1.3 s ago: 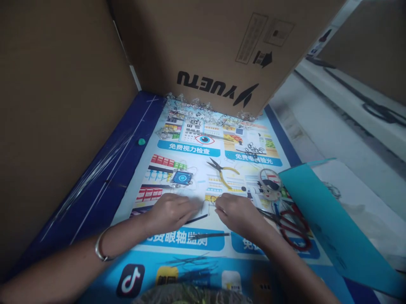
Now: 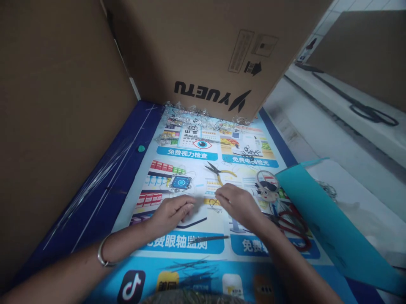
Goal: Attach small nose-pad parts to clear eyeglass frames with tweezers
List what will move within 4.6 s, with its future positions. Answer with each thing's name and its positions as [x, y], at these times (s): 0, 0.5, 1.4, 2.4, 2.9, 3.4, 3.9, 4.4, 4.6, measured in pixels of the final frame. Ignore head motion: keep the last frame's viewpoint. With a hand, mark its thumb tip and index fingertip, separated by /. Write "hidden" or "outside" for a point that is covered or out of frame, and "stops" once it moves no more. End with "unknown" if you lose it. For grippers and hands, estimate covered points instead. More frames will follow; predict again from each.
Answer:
thin bent silver wire frame: [206, 199] [209, 202] [209, 201] [208, 199] [203, 196] [175, 184] [199, 198] [198, 204] [197, 206]
left hand: [190, 206]/[196, 203] [192, 210]/[197, 210] [189, 205]/[193, 205] [186, 204]/[191, 202] [182, 199]/[187, 197] [150, 172]/[155, 168] [181, 202]/[189, 200] [193, 232]/[201, 228] [192, 227]/[200, 225]
right hand: [218, 196]/[216, 199] [225, 199]/[225, 202] [228, 202]/[228, 205] [227, 201]/[227, 204] [223, 202]/[227, 204] [217, 200]/[226, 201] [215, 201]/[220, 207] [196, 230]/[191, 221] [196, 228]/[191, 218]

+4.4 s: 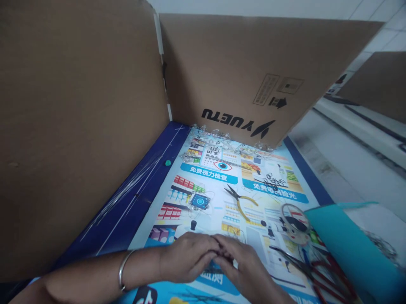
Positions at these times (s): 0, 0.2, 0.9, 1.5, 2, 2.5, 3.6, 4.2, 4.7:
yellow-handled needle-nose pliers: [237, 198] [237, 198] [237, 198] [237, 198] [238, 197] [239, 200] [262, 196] [260, 196] [254, 196]
thin bent silver wire frame: [218, 227] [217, 230] [214, 239] [204, 196] [201, 195] [206, 193] [233, 203] [231, 202] [230, 199]
left hand: [212, 256]/[221, 254] [211, 250]/[220, 250] [210, 238]/[210, 243] [190, 190]/[192, 188] [189, 191]/[193, 188] [208, 188]/[208, 191] [232, 197]/[232, 191] [230, 198]/[227, 196] [231, 187]/[229, 188]
right hand: [215, 256]/[210, 244] [215, 253]/[210, 241] [219, 244]/[214, 243] [231, 211]/[229, 217] [240, 206]/[240, 195] [241, 203]/[238, 199] [267, 193]/[259, 190] [262, 195]/[258, 192] [253, 202]/[251, 198]

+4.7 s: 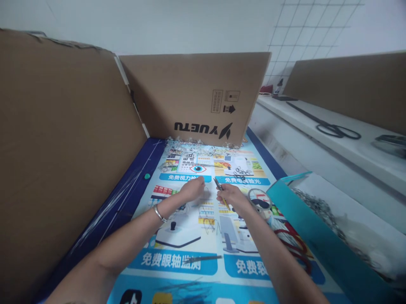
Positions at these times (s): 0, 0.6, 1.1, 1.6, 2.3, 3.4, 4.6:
yellow-handled needle-nose pliers: [220, 188] [222, 189] [218, 195] [210, 202] [195, 194] [192, 192] [192, 193]
thin bent silver wire frame: [204, 196] [207, 196] [204, 195] [199, 204] [175, 201] [182, 205] [174, 201]
left hand: [203, 185]/[203, 186] [206, 191]/[207, 187] [206, 186]/[205, 187] [205, 194]/[205, 194] [167, 190]/[169, 192] [181, 220]/[184, 199] [164, 197]/[164, 202]
right hand: [218, 192]/[218, 190] [220, 194]/[220, 194] [220, 200]/[218, 201] [212, 207]/[211, 209] [196, 196]/[196, 198] [193, 195]/[191, 192] [193, 197]/[192, 192]

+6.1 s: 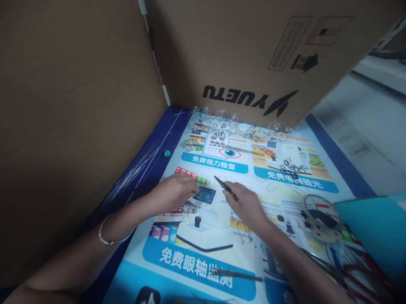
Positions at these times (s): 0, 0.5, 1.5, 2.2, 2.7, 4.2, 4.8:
yellow-handled needle-nose pliers: [228, 189] [228, 189] [220, 195] [219, 193] [217, 193] [221, 192] [221, 191]
thin bent silver wire frame: [194, 208] [193, 214] [205, 210] [204, 209] [204, 206] [204, 206] [204, 202]
left hand: [194, 193]/[196, 196] [199, 196]/[203, 198] [197, 192]/[202, 191] [205, 189]/[200, 187] [205, 184]/[200, 179] [203, 182]/[199, 182] [202, 181]/[198, 181]
right hand: [226, 192]/[222, 185] [226, 192]/[223, 185] [220, 200]/[216, 189] [220, 198]/[216, 189] [220, 199]/[217, 190] [222, 198]/[220, 188] [224, 198]/[223, 188]

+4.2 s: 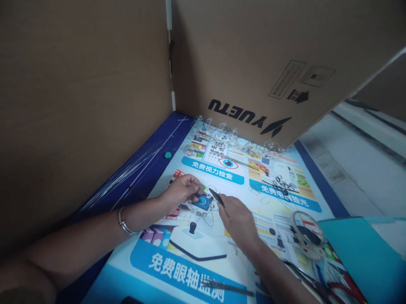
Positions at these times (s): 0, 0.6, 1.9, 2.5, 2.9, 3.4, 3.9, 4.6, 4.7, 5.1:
left hand: [204, 186]/[200, 186] [204, 185]/[199, 186] [206, 190]/[199, 189] [206, 191]/[200, 189] [209, 193]/[205, 191] [208, 195]/[204, 198] [207, 195]/[204, 195] stops

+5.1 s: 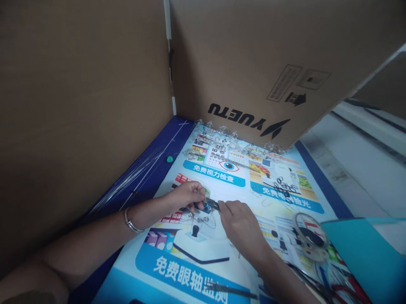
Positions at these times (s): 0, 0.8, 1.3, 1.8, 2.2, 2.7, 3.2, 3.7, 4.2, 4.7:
yellow-handled needle-nose pliers: [217, 206] [217, 207] [217, 207] [217, 207] [218, 205] [218, 205] [218, 205] [232, 203] [217, 202] [219, 201]
thin bent silver wire frame: [203, 217] [203, 217] [203, 218] [203, 217] [203, 217] [204, 216] [204, 217] [203, 207] [201, 210] [201, 210]
left hand: [207, 198]/[205, 197] [209, 199]/[205, 199] [207, 199]/[205, 199] [207, 199]/[205, 198] [205, 199]/[204, 197] [206, 198]/[204, 197] [209, 198]/[204, 196] [208, 191]/[200, 191] stops
right hand: [224, 212]/[219, 202] [223, 213]/[218, 202] [224, 213]/[218, 202] [222, 213]/[219, 203] [222, 212]/[220, 202] [222, 212]/[219, 203] [225, 211]/[220, 202] [234, 208]/[231, 198] [222, 207]/[220, 204] [222, 207]/[220, 198]

